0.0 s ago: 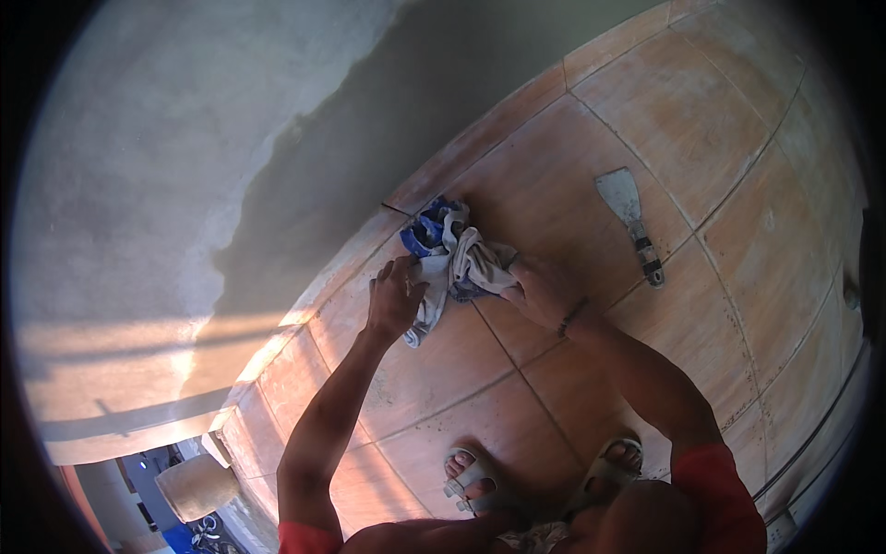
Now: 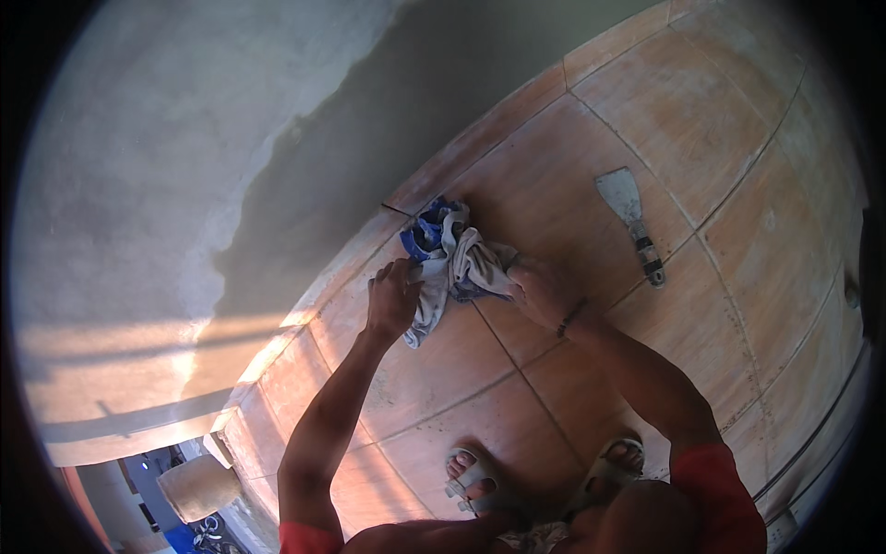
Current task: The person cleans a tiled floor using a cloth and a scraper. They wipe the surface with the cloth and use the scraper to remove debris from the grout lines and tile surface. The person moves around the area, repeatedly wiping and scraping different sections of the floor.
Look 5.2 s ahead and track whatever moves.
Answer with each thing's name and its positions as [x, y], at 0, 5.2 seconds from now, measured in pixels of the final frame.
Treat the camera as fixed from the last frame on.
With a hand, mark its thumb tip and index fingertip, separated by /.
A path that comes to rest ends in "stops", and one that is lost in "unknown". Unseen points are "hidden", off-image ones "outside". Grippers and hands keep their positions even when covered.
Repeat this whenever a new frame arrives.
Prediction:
blue and white cloth: [450, 256] [339, 391]
left hand: [421, 279]/[413, 258] [142, 319]/[123, 316]
right hand: [508, 285]/[519, 270] [347, 357]/[332, 337]

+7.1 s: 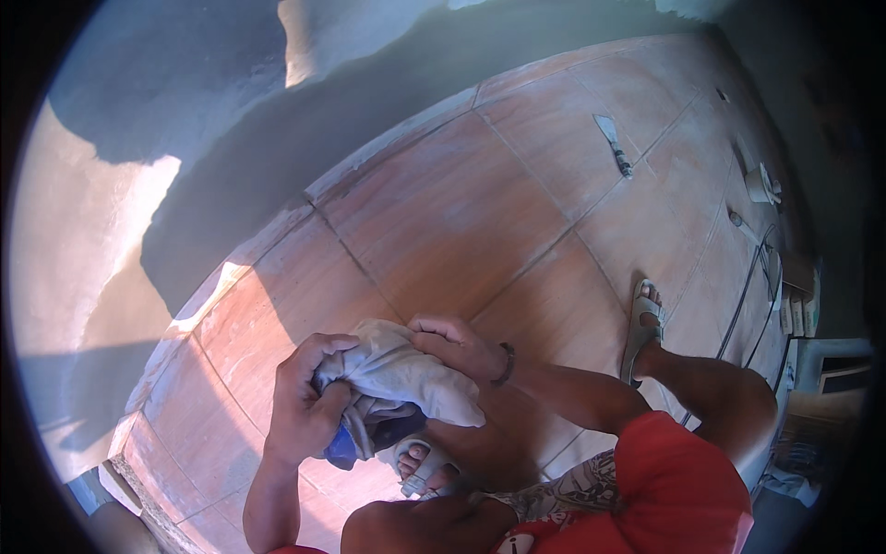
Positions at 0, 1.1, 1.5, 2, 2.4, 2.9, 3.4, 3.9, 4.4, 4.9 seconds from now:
blue and white cloth: [388, 385] [385, 359] [404, 334] [440, 250] [439, 235] [422, 221] [447, 217] [434, 226] [433, 218] [424, 226]
left hand: [339, 399]/[352, 359] [442, 340]/[436, 330] [429, 309]/[422, 298] [396, 315]/[390, 291] [400, 319]/[385, 289] [392, 332]/[382, 296] [399, 346]/[377, 301] [408, 336]/[385, 292] [407, 332]/[386, 293] [399, 334]/[378, 297]
right hand: [412, 346]/[401, 348] [592, 195]/[594, 175] [495, 261]/[490, 257] [483, 99]/[490, 98] [469, 101]/[475, 102] [464, 105]/[467, 107] [417, 135]/[421, 132] [381, 163]/[385, 158] [395, 148]/[398, 144] [348, 182]/[348, 170]

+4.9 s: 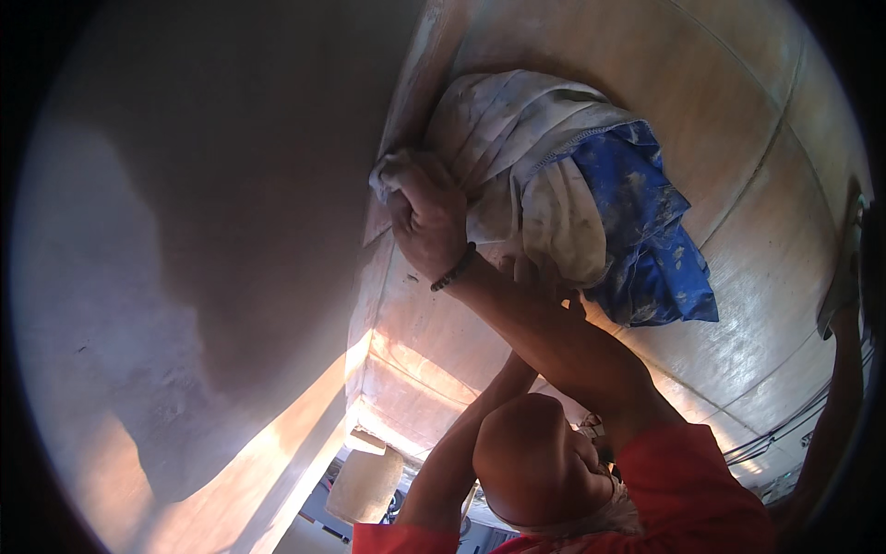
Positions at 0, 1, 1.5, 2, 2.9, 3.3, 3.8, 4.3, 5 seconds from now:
blue and white cloth: [561, 180] [590, 140] [582, 157] [576, 169] [574, 224] stops
metal scraper with black handle: hidden hidden hidden hidden hidden outside [403, 253] [413, 239] [433, 257]
right hand: [409, 174]/[395, 169] outside [445, 29]/[442, 22] [417, 79]/[420, 73] unknown

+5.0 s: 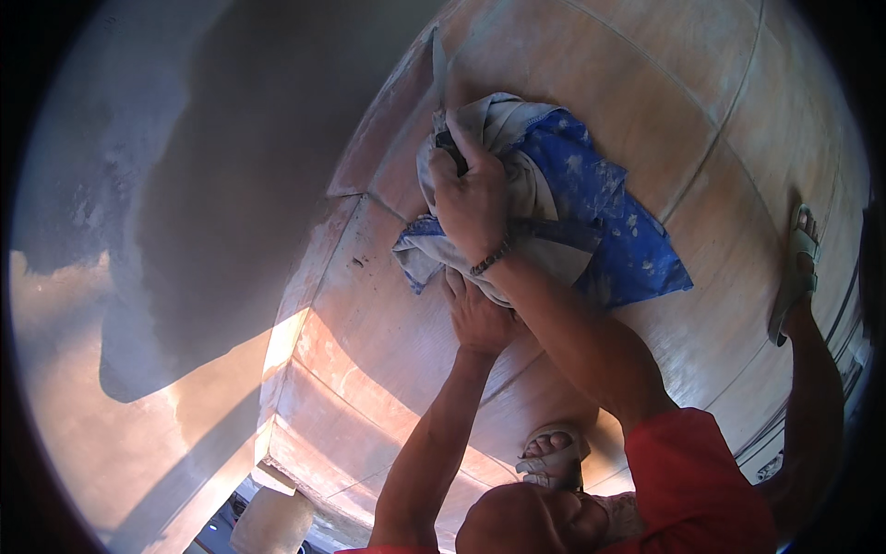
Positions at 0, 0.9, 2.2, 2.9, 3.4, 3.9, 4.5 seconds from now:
metal scraper with black handle: [440, 108] [444, 98] [487, 51] [383, 231] [440, 180] [418, 189] [419, 170]
left hand: [523, 297]/[488, 253] [530, 297]/[490, 250] [525, 297]/[481, 255] [531, 288]/[495, 242] [541, 277]/[509, 230] stops
right hand: [434, 164]/[443, 126] [437, 140]/[443, 105] [476, 85]/[468, 77] [405, 271]/[402, 241] [485, 194]/[470, 164] [456, 196]/[438, 173] [462, 180]/[439, 160]

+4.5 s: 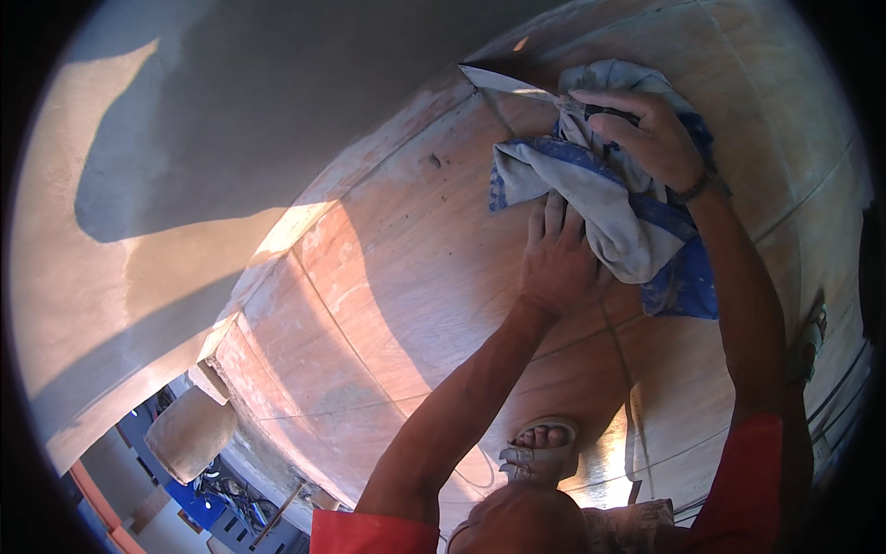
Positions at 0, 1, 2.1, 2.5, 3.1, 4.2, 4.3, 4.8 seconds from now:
blue and white cloth: [619, 183] [619, 183] [619, 183] [619, 183] [619, 183] [608, 164] [584, 142] [285, 367]
metal scraper with black handle: [551, 97] [545, 92] [543, 91] [542, 94] [535, 94] [771, 204] [762, 208] [679, 225]
left hand: [612, 260]/[601, 198] [607, 261]/[596, 200] [600, 267]/[590, 205] [599, 266]/[589, 206] [602, 264]/[593, 206] [698, 203]/[702, 140] [653, 145]/[652, 96] [272, 376]/[265, 363]
right hand: [595, 127]/[574, 98] [595, 108]/[572, 88] [592, 109]/[569, 87] [589, 113]/[566, 91] [574, 118]/[554, 102] [780, 252]/[777, 221] [773, 257]/[771, 227] [704, 271]/[696, 234]

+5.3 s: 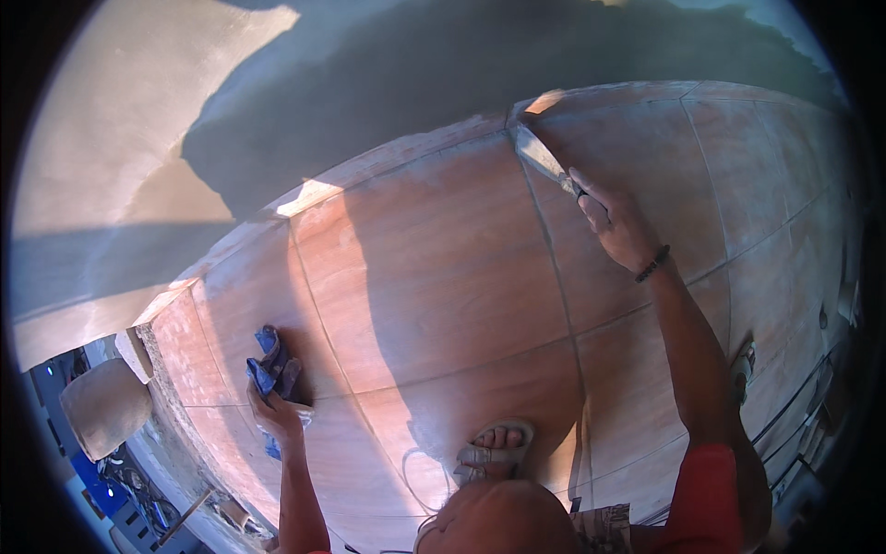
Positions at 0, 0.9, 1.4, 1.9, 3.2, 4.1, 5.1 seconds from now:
blue and white cloth: [277, 384] [325, 330] [323, 334] [323, 334] [323, 331] [327, 333] [318, 344]
metal scraper with black handle: [556, 172] [605, 359] [550, 218] [534, 180] [683, 118] [684, 92] hidden
left hand: [266, 387]/[254, 369] [377, 317]/[355, 283] [380, 319]/[359, 288] [380, 319]/[357, 290] [378, 321]/[357, 294] [380, 320]/[362, 292] [372, 337]/[355, 313]
right hand: [584, 201]/[575, 175] [619, 392]/[620, 365] [556, 247]/[566, 225] [550, 212]/[542, 199] [679, 123]/[671, 124] [688, 110]/[689, 109] [506, 139]/[512, 132]

